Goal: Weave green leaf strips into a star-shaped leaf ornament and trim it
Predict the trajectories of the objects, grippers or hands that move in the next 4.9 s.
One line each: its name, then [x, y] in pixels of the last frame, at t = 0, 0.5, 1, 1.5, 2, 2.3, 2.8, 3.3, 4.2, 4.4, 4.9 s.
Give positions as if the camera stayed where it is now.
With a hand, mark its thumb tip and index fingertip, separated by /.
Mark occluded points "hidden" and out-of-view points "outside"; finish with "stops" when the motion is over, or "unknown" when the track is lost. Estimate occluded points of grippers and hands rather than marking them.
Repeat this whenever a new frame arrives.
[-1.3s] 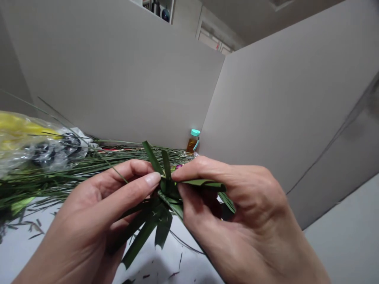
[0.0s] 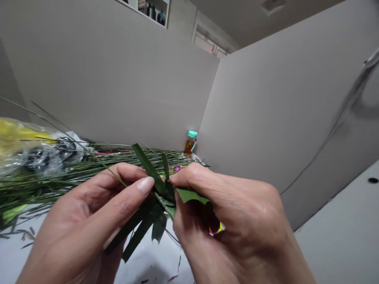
woven green leaf ornament: [160, 200] [158, 201] [160, 201] [161, 200] [164, 203] [165, 200] [164, 201] [162, 208] [159, 202] [165, 204] [175, 214]
left hand: [156, 187]/[139, 175] [166, 188]/[142, 175] [158, 191]/[139, 174] [161, 194]/[145, 179] [165, 197]/[150, 179] [170, 187]/[149, 172] [155, 169]/[148, 156] [168, 189]/[154, 186] [158, 166]/[151, 154] [174, 181]/[159, 173] [176, 191]/[160, 184]
right hand: [182, 197]/[169, 211] [176, 190]/[167, 206] [180, 196]/[164, 208] [190, 203]/[172, 219] [186, 197]/[178, 224] [191, 199]/[176, 218] [189, 200]/[172, 216] [178, 199]/[178, 243] [184, 200]/[167, 215] [192, 204]/[177, 217] [189, 197]/[186, 216]

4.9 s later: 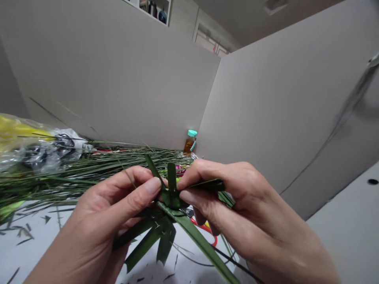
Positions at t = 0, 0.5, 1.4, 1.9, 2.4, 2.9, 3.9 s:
woven green leaf ornament: [168, 210] [172, 220] [166, 231] [164, 219] [139, 207] [133, 219] [146, 148]
left hand: [170, 187]/[155, 180] [162, 186]/[155, 184] [155, 177]/[152, 175] [172, 200]/[164, 157] [150, 179]/[141, 156] [148, 190]/[140, 149] unknown
right hand: [184, 193]/[180, 212] [180, 196]/[186, 209] [175, 203]/[177, 185] [166, 192]/[171, 172] [164, 199]/[168, 171] [143, 250]/[157, 184] [168, 170]/[185, 157]

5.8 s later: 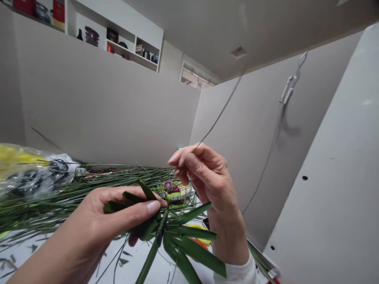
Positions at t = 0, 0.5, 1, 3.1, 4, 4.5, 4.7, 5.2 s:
woven green leaf ornament: [164, 221] [151, 202] [148, 202] [145, 192] [162, 178] [153, 185] [152, 186] [156, 191]
left hand: [163, 201]/[156, 210] [152, 183]/[147, 177] [146, 182]/[145, 178] unknown
right hand: [183, 152]/[183, 167] [153, 191]/[154, 180] [146, 194]/[156, 189] [148, 181]/[158, 165] [178, 158]/[183, 155] [173, 162]/[176, 159] [186, 154]/[182, 165] [171, 156]/[169, 164]

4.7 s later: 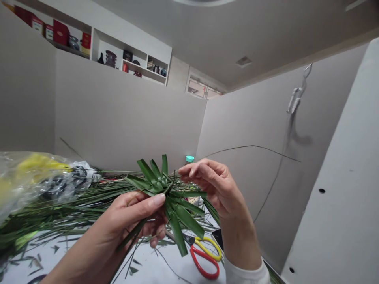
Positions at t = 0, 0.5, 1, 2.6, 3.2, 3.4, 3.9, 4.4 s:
woven green leaf ornament: [165, 194] [169, 199] [169, 208] [162, 206] [159, 198] [159, 198] [159, 197] [167, 185]
left hand: [168, 193]/[158, 206] [174, 200]/[170, 213] [173, 194]/[175, 199] [173, 194]/[173, 190] [166, 194]/[162, 206] [171, 213]/[166, 217] [173, 207]/[165, 216] [162, 192]/[158, 192]
right hand: [195, 165]/[192, 176] [182, 166]/[180, 174] [178, 167]/[176, 178] [177, 171]/[176, 188] [177, 184]/[180, 191] [176, 183]/[182, 189] [172, 194]/[184, 202] [178, 178]/[190, 189]

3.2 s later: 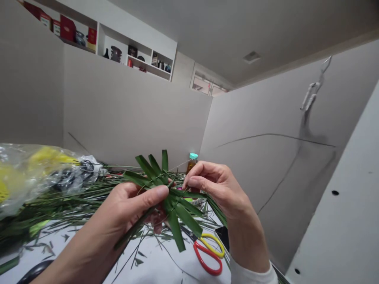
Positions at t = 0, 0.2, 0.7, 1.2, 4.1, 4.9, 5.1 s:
woven green leaf ornament: [166, 192] [166, 193] [167, 192] [174, 180] [169, 180] [165, 184] [166, 183]
left hand: [174, 189]/[169, 201] [179, 208]/[174, 212] [181, 202]/[173, 211] [169, 187]/[165, 187] unknown
right hand: [184, 180]/[187, 186] [184, 178]/[189, 185] [179, 189]/[191, 197] [185, 174]/[197, 185] [165, 182]/[172, 182] [166, 186]/[171, 189] [167, 181]/[172, 185]

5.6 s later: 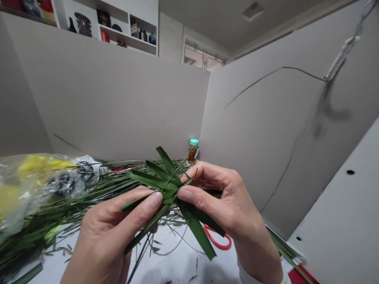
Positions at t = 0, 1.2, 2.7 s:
woven green leaf ornament: [172, 195] [186, 201] [171, 200]
left hand: [172, 181]/[175, 174] [168, 194]/[167, 204] [180, 197]/[174, 191]
right hand: [170, 195]/[182, 193] [198, 177]/[197, 180] [179, 178]/[180, 187]

